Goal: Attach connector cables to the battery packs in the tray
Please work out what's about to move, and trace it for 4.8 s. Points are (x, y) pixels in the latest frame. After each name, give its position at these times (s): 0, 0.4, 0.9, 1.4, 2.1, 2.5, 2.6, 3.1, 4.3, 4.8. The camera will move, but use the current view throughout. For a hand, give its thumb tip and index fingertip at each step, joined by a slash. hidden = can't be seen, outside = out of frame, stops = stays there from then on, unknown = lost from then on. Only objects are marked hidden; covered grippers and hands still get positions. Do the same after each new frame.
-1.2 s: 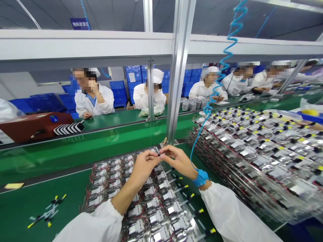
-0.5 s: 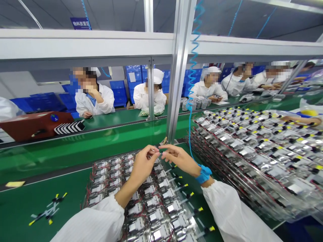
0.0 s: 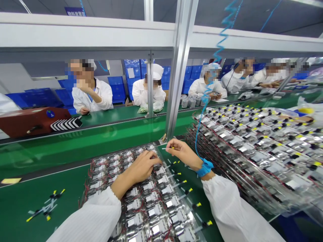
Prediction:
black connector cable with yellow tab: (171, 149) (171, 149) (165, 158) stops
black connector cable with yellow tab: hidden hidden hidden hidden hidden hidden hidden hidden (60, 199) (160, 149)
left hand: (150, 164)/(162, 166) (152, 164)/(161, 165) (160, 166)/(160, 157) (160, 166)/(160, 162) (161, 166)/(161, 162) (161, 166)/(161, 164) (161, 166)/(161, 164) (152, 164)/(153, 155) (60, 194)/(64, 196) (159, 155)/(162, 156)
right hand: (165, 149)/(168, 149) (165, 150)/(164, 151) (162, 160)/(161, 161) (161, 160)/(161, 162) (162, 161)/(160, 161) (162, 160)/(161, 162) (161, 161)/(161, 163) (169, 146)/(167, 146) (171, 148)/(171, 148) (162, 155)/(158, 150)

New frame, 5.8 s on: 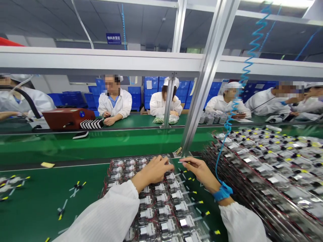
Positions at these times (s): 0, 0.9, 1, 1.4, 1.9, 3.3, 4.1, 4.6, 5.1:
black connector cable with yellow tab: (186, 161) (179, 160) (178, 161) (178, 164) (178, 165) (177, 165) (181, 170) hidden hidden
black connector cable with yellow tab: hidden hidden hidden hidden (49, 239) (49, 239) outside (135, 180) (183, 157)
left hand: (161, 170)/(171, 170) (169, 170)/(172, 169) (172, 170)/(172, 168) (171, 170)/(171, 165) (171, 171)/(171, 166) (172, 172)/(171, 168) outside (131, 181)/(133, 178) (167, 160)/(173, 160)
right hand: (182, 163)/(179, 161) (177, 161)/(174, 161) (176, 162)/(174, 162) (173, 164)/(171, 165) stops

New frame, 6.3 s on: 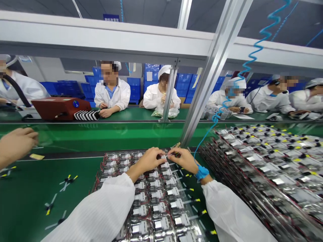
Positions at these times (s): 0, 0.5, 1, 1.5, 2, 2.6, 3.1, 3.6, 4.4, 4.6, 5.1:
black connector cable with yellow tab: (61, 220) (61, 220) (61, 220) (61, 220) outside (74, 216) (158, 148) (167, 136) (173, 141) (172, 144) (167, 148)
left hand: (167, 161)/(166, 156) (167, 161)/(166, 157) (167, 161)/(166, 158) (164, 165)/(164, 159) outside (55, 235)/outside (161, 139)/(155, 155) (173, 138)/(167, 138) (156, 154)/(164, 155) (156, 153)/(163, 153) (163, 155)/(163, 150)
right hand: (169, 156)/(167, 156) (169, 156)/(168, 158) (168, 157)/(167, 159) (169, 160)/(168, 157) (175, 157)/(174, 156) (164, 165)/(160, 160) (161, 147)/(163, 149) (170, 136)/(170, 137) (171, 141)/(170, 141) (170, 146)/(170, 146) (164, 150)/(163, 150)

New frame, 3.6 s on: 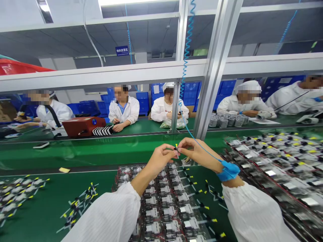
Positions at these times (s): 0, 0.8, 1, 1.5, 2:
black connector cable with yellow tab: (176, 149) (184, 153) (184, 156) (178, 160) (179, 160)
left hand: (180, 151)/(175, 151) (167, 167)/(176, 168) (167, 166)/(174, 166) (175, 167)/(174, 163) (175, 168)/(173, 164)
right hand: (178, 149)/(179, 150) (181, 153)/(180, 153) (181, 159)/(180, 158) (175, 163)/(174, 162) (175, 163)/(175, 164)

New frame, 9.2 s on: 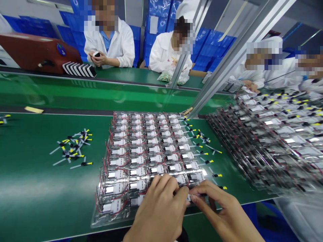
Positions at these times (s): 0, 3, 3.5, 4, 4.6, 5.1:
black connector cable with yellow tab: (195, 194) (200, 188) hidden hidden hidden hidden
black connector cable with yellow tab: hidden hidden (204, 181) (201, 177) (195, 177) (195, 178)
left hand: (181, 198)/(186, 197) (170, 181)/(182, 184) (178, 183)/(183, 185) (172, 182)/(182, 184) (182, 183)/(184, 178) (181, 184)/(182, 181)

